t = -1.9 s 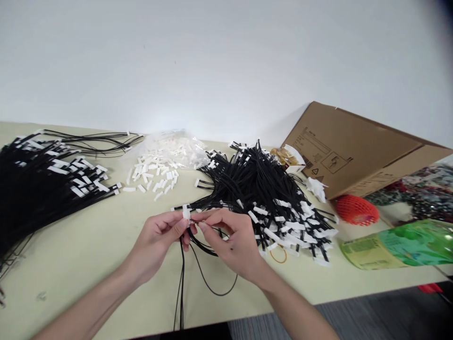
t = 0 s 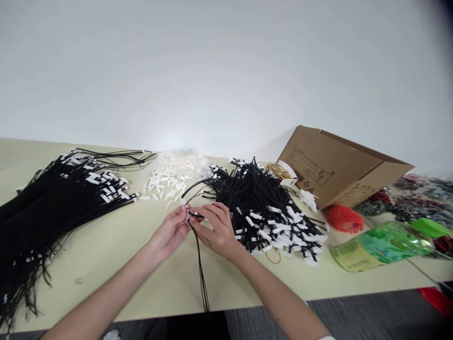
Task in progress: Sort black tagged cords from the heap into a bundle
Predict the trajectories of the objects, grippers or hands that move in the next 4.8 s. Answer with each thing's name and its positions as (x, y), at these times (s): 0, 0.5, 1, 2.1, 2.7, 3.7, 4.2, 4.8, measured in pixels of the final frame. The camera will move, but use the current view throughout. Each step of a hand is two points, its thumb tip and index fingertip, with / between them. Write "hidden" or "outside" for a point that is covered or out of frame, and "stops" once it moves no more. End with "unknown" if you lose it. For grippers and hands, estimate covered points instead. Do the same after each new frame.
black cord set with white connectors: (194, 219) (196, 217) (203, 218) (208, 238) (208, 239) (197, 218) (202, 221) (205, 228)
left hand: (191, 206)/(191, 209) (191, 208)/(191, 208) (192, 209)/(193, 211) (202, 218)/(204, 225) (204, 220)/(205, 229) (192, 210)/(194, 211) (193, 210)/(195, 212) (200, 215)/(201, 219)
right hand: (197, 226)/(189, 225) (203, 225)/(196, 225) (279, 191)/(273, 190) (212, 221)/(210, 223) (211, 222)/(208, 226) (197, 238)/(192, 238) (248, 199)/(241, 202) (218, 220)/(215, 222)

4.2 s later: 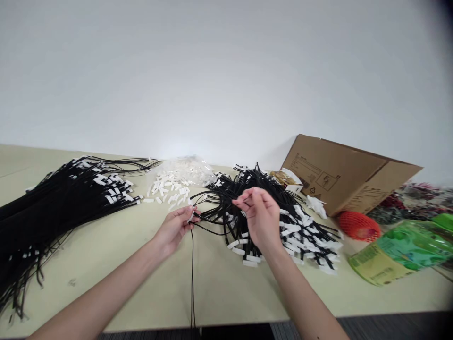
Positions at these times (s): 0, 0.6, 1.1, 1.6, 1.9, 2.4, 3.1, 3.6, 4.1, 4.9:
black cord set with white connectors: (207, 217) (209, 223) (209, 221) (209, 221) (209, 221) (210, 229) (204, 209) (205, 212) (209, 217) (211, 226)
left hand: (197, 208)/(199, 211) (204, 211)/(205, 216) (203, 210)/(204, 215) (202, 210)/(204, 214) (202, 211)/(205, 215) (208, 219)/(211, 226) (196, 205)/(198, 206) (196, 206)/(198, 208) (198, 210)/(200, 212) (202, 212)/(204, 217)
right hand: (253, 192)/(247, 196) (222, 214)/(220, 217) (225, 213)/(222, 216) (223, 214)/(221, 219) (223, 214)/(221, 220) (215, 218)/(212, 225) (203, 229)/(198, 228) (206, 228)/(198, 228) (268, 187)/(262, 183) (224, 212)/(220, 214)

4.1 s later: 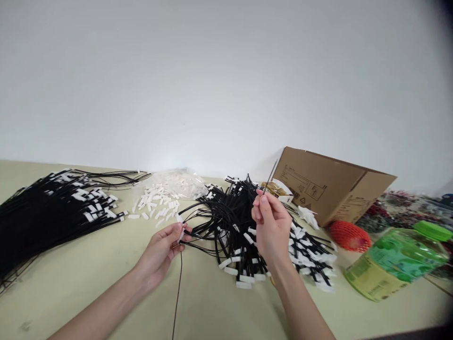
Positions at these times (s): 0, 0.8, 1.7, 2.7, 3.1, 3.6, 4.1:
black cord set with white connectors: (198, 233) (200, 243) (204, 251) (205, 258) stops
left hand: (187, 226)/(189, 228) (191, 228)/(193, 233) (195, 230)/(197, 238) (197, 231)/(199, 241) (199, 234)/(200, 245) stops
right hand: (258, 200)/(252, 195) (214, 227)/(210, 230) (219, 226)/(214, 229) (211, 232)/(207, 238) (207, 235)/(207, 241) stops

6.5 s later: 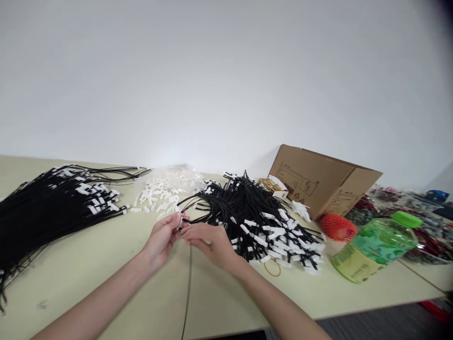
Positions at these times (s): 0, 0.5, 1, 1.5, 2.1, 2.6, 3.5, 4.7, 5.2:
black cord set with white connectors: (196, 215) (199, 223) (200, 235) (201, 235) (202, 235) (202, 231) (225, 219) (282, 185) (271, 146)
left hand: (184, 213)/(187, 216) (187, 215)/(189, 220) (194, 218)/(195, 228) (195, 220)/(197, 226) (198, 223)/(199, 233) (197, 220)/(197, 227) (185, 185)/(186, 181) (57, 175)/(34, 189) (53, 199)/(42, 206)
right hand: (193, 236)/(187, 242) (234, 199)/(229, 198) (202, 222)/(201, 227) (203, 222)/(201, 228) (202, 224)/(202, 235) (201, 222)/(201, 222) (293, 190)/(302, 215) (285, 190)/(286, 199) (273, 160)/(275, 165)

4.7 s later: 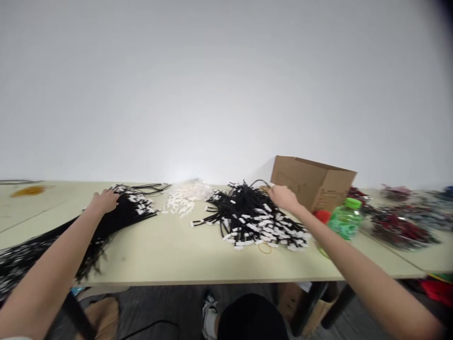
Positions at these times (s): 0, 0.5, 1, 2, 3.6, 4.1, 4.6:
black cord set with white connectors: (265, 186) (254, 160) (244, 198) hidden hidden hidden hidden
black cord set with white connectors: hidden hidden hidden (152, 177) (222, 232) (199, 259) (196, 254)
left hand: (126, 187)/(117, 195) (119, 203)/(113, 208) (115, 199)/(113, 200) (154, 146)/(157, 153) unknown
right hand: (268, 190)/(269, 196) (257, 169)/(259, 172) (253, 207)/(252, 210) (181, 227)/(187, 209) (226, 173)/(221, 180) (197, 216)/(197, 216) (194, 223)/(193, 225)

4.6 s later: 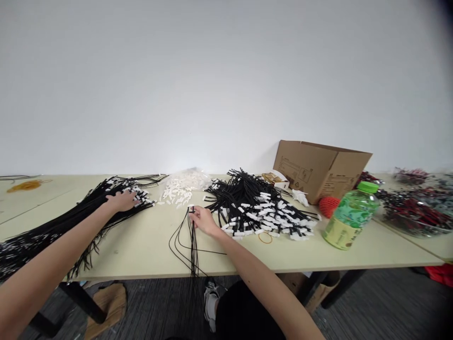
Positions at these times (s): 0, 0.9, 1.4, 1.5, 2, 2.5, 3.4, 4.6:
left hand: (144, 201)/(141, 199) (173, 204)/(175, 206) (172, 201)/(173, 205) (174, 202)/(175, 206) (184, 206)/(187, 210) (187, 210)/(189, 213) (184, 207)/(182, 210) (184, 206)/(181, 210)
right hand: (190, 214)/(189, 216) (181, 205)/(178, 208) (184, 208)/(184, 209) (185, 207)/(186, 207) (188, 199)/(191, 202) (185, 201)/(192, 207) (187, 209)/(185, 210) (188, 210)/(186, 212)

